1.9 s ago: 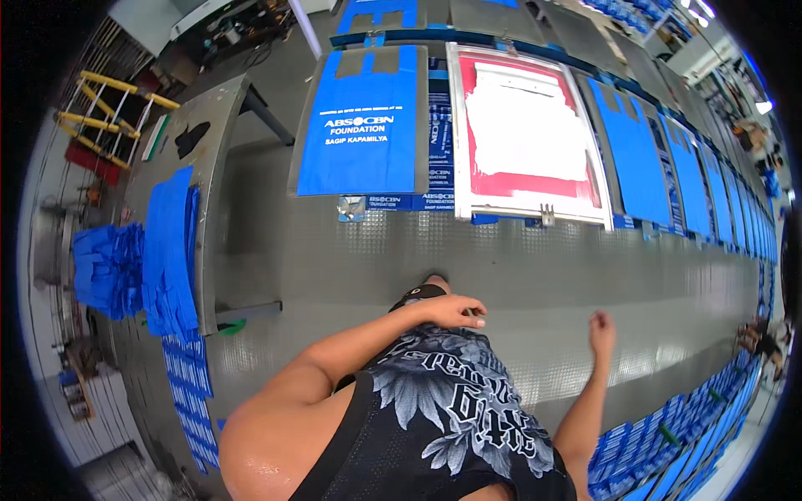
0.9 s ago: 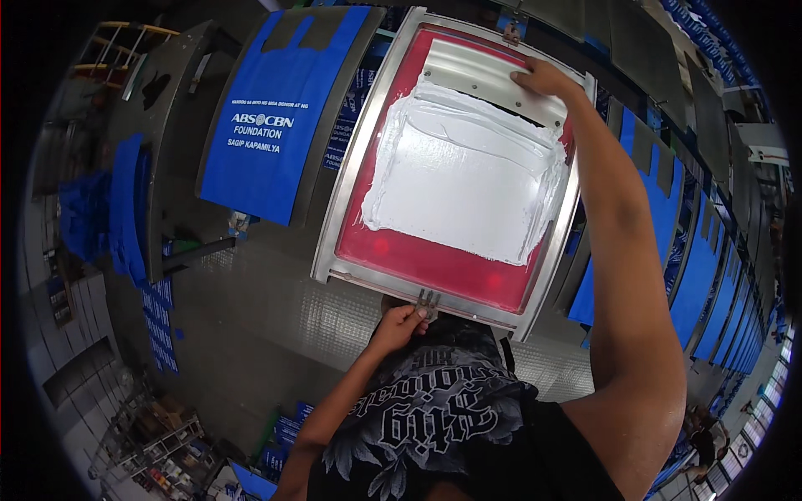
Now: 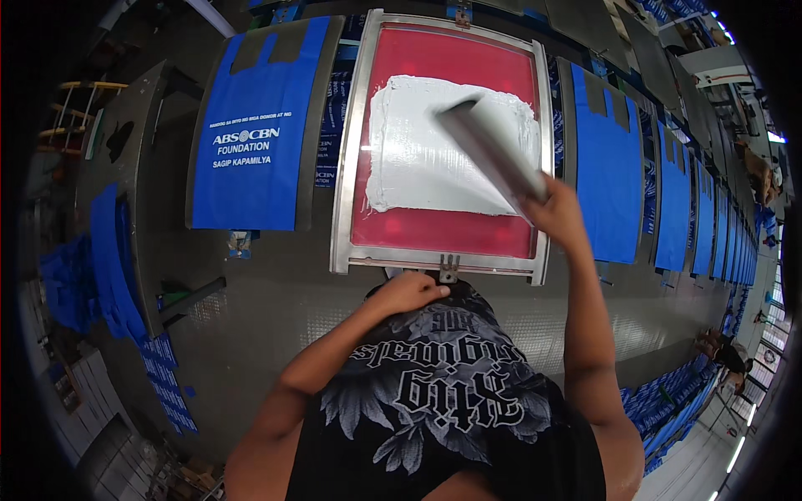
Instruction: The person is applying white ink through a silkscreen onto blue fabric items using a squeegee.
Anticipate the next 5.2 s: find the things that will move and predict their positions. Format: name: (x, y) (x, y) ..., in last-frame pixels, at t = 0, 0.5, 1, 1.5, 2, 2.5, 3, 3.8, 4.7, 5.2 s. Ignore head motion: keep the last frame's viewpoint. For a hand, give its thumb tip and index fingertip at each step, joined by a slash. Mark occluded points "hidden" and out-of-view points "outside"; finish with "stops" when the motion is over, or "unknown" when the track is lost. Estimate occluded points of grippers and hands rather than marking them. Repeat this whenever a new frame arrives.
aluminium silkscreen frame with red mesh: (447, 142) (442, 148) (357, 122) (239, 143) (246, 153) (250, 151) (250, 140) (230, 136) stops
metal-handled squeegee: (494, 153) (552, 147) (496, 118) (313, 112) (324, 114) (325, 118) (232, 101) (246, 147) (233, 179) (243, 115)
left hand: (442, 288)/(430, 289) (355, 187)/(336, 176) (254, 187)/(252, 175) (174, 201)/(178, 192) (176, 192)/(182, 187) (182, 197)/(185, 189) (249, 282)/(253, 276) (209, 168)/(211, 147) (195, 181)/(197, 167) (205, 134)/(205, 125)
right hand: (527, 199)/(528, 181) (562, 163)/(552, 156) (528, 148)/(517, 139) (332, 129)/(339, 123) (345, 122)/(348, 122) (340, 131)/(348, 127) (268, 118)/(271, 99) (308, 150)/(300, 141) (304, 162)/(295, 148) (307, 116)/(301, 105)

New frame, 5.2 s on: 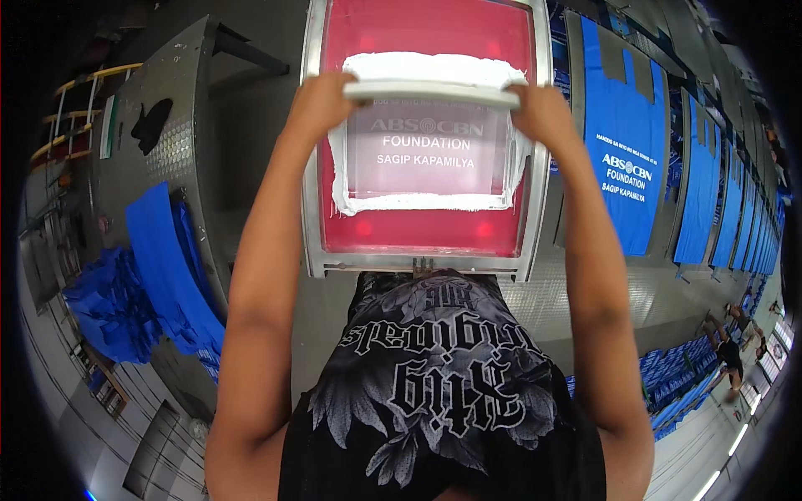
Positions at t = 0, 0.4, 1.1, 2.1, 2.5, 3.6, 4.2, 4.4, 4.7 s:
aluminium silkscreen frame with red mesh: (429, 127) (429, 127) (429, 127) (425, 126) (427, 126) (424, 127) (628, 202) (662, 224) (675, 214)
metal-handled squeegee: (431, 96) (432, 133) (434, 91) (414, 36) (424, 80) (421, 167) (624, 244) (659, 261) (675, 246)
left hand: (365, 112)/(358, 97) (356, 140)/(364, 117) (373, 95)/(362, 79) (427, 290)/(430, 299) (434, 288)/(433, 305) (283, 185)/(285, 176) (534, 204)/(527, 182) (601, 227)/(596, 209) (628, 222)/(620, 206)
right hand: (522, 121)/(508, 102) (520, 143)/(504, 124) (518, 107)/(505, 86) (479, 40)/(454, 22) (491, 86)/(463, 64) (488, 170)/(496, 149) (653, 284)/(660, 270) (677, 297)/(682, 285) (695, 275)/(699, 264)

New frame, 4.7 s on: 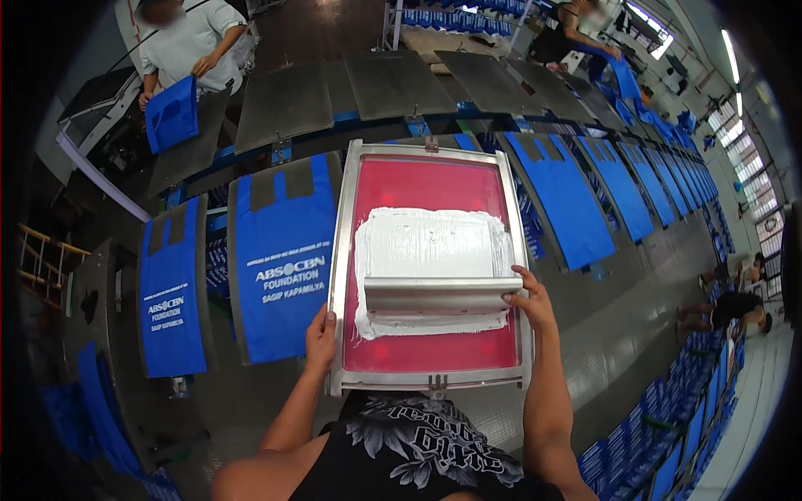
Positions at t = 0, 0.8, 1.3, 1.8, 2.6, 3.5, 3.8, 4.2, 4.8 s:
aluminium silkscreen frame with red mesh: (431, 263) (447, 235) stops
metal-handled squeegee: (442, 294) (462, 244) (464, 253) (481, 261) (476, 272) (479, 275) (454, 212) (470, 257) (435, 187)
left hand: (332, 312)/(331, 303) (380, 287)/(367, 288) (381, 290)/(369, 288) (437, 273)/(433, 263) (432, 297)/(434, 279) (429, 298)/(428, 281) (419, 221)/(408, 212) (427, 276)/(424, 262) (477, 323)/(467, 330)
right hand: (508, 300)/(507, 284) (518, 231)/(511, 214) (518, 236)/(512, 224) (532, 255)/(520, 247) (528, 264)/(513, 253) (532, 264)/(517, 257) (501, 205)/(488, 197) (520, 247)/(506, 239) (488, 179)/(477, 169)

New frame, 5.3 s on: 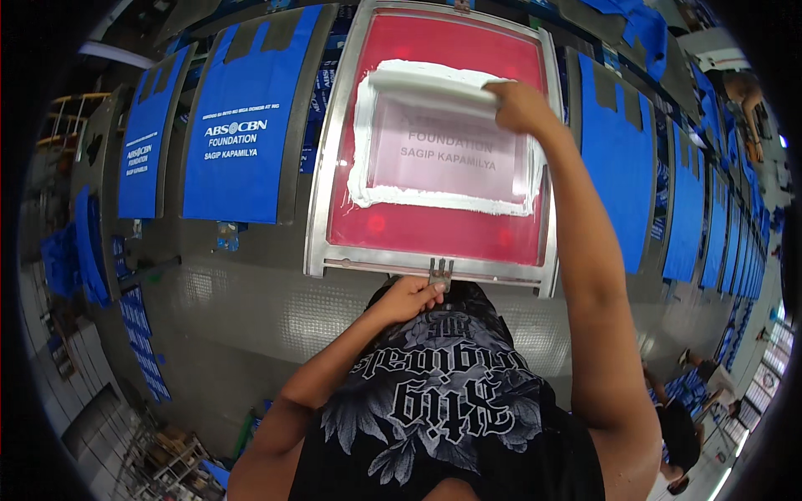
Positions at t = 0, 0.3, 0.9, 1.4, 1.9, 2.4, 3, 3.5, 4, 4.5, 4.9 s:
metal-handled squeegee: (445, 91) (444, 224) (436, 204) (450, 105) (441, 191) (443, 216) (442, 210) (442, 70) (447, 74) (441, 223) (445, 173)
left hand: (443, 285)/(438, 302) (437, 279)/(433, 295) (419, 266)/(404, 242) (385, 106)/(388, 91) (369, 199)/(377, 180) (374, 219)/(384, 202) (373, 208)/(382, 189) (387, 111)/(367, 77) (440, 285)/(436, 302) (438, 276)/(427, 295) (326, 194)/(315, 190)
right hand: (506, 112)/(487, 89) (488, 240)/(474, 218) (517, 214)/(511, 198) (520, 131)/(511, 116) (517, 207)/(503, 188) (516, 227)/(503, 207) (514, 220)/(503, 206) (525, 90)/(516, 71) (505, 85)/(485, 67) (496, 241)/(486, 214) (515, 196)/(516, 176)

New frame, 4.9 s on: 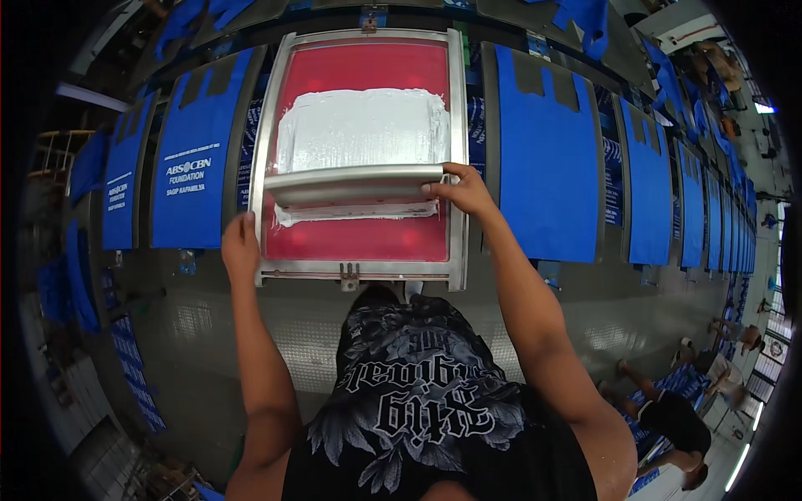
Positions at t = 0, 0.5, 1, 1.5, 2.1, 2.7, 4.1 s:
aluminium silkscreen frame with red mesh: (361, 153) (477, 161) (522, 176) stops
metal-handled squeegee: (356, 187) (511, 196) (546, 210) (542, 193) (536, 205) (541, 150) (545, 244)
left hand: (257, 219)/(251, 217) (382, 219)/(365, 205) (453, 222)/(438, 211) (449, 207)/(428, 203) (443, 214)/(422, 200) (493, 157)/(498, 137) (491, 240)/(499, 223)
right hand: (427, 197)/(429, 178) (583, 209)/(580, 191) (602, 217)/(598, 206) (597, 206)/(594, 194) (592, 211)/(589, 198) (586, 164)/(578, 153) (592, 245)/(580, 229)

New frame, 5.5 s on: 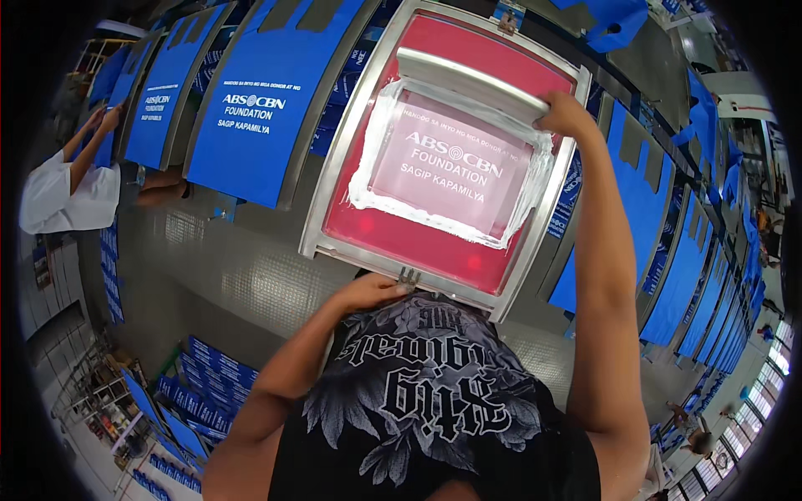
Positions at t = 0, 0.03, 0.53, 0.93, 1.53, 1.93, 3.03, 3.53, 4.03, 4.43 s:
aluminium silkscreen frame with red mesh: (451, 154) (450, 152) (456, 152) (447, 149) (487, 179) (594, 233) stops
metal-handled squeegee: (472, 88) (470, 87) (429, 206) (433, 217) (487, 219) (600, 269) (604, 259) (602, 259) (603, 262) (599, 269)
left hand: (404, 285)/(397, 292) (407, 289)/(406, 299) (418, 294)/(411, 307) (408, 286)/(390, 299) (347, 193)/(346, 187) (526, 247)/(512, 230) (534, 242)/(521, 225) (534, 245)/(522, 232) (534, 242)/(519, 231) (544, 245)/(524, 230)
right hand: (541, 119)/(536, 97) (537, 118)/(532, 95) (487, 239)/(475, 216) (513, 250)/(518, 227) (558, 249)/(562, 236) (639, 301)/(644, 288) (644, 286)/(647, 268) (643, 288)/(646, 272) stops

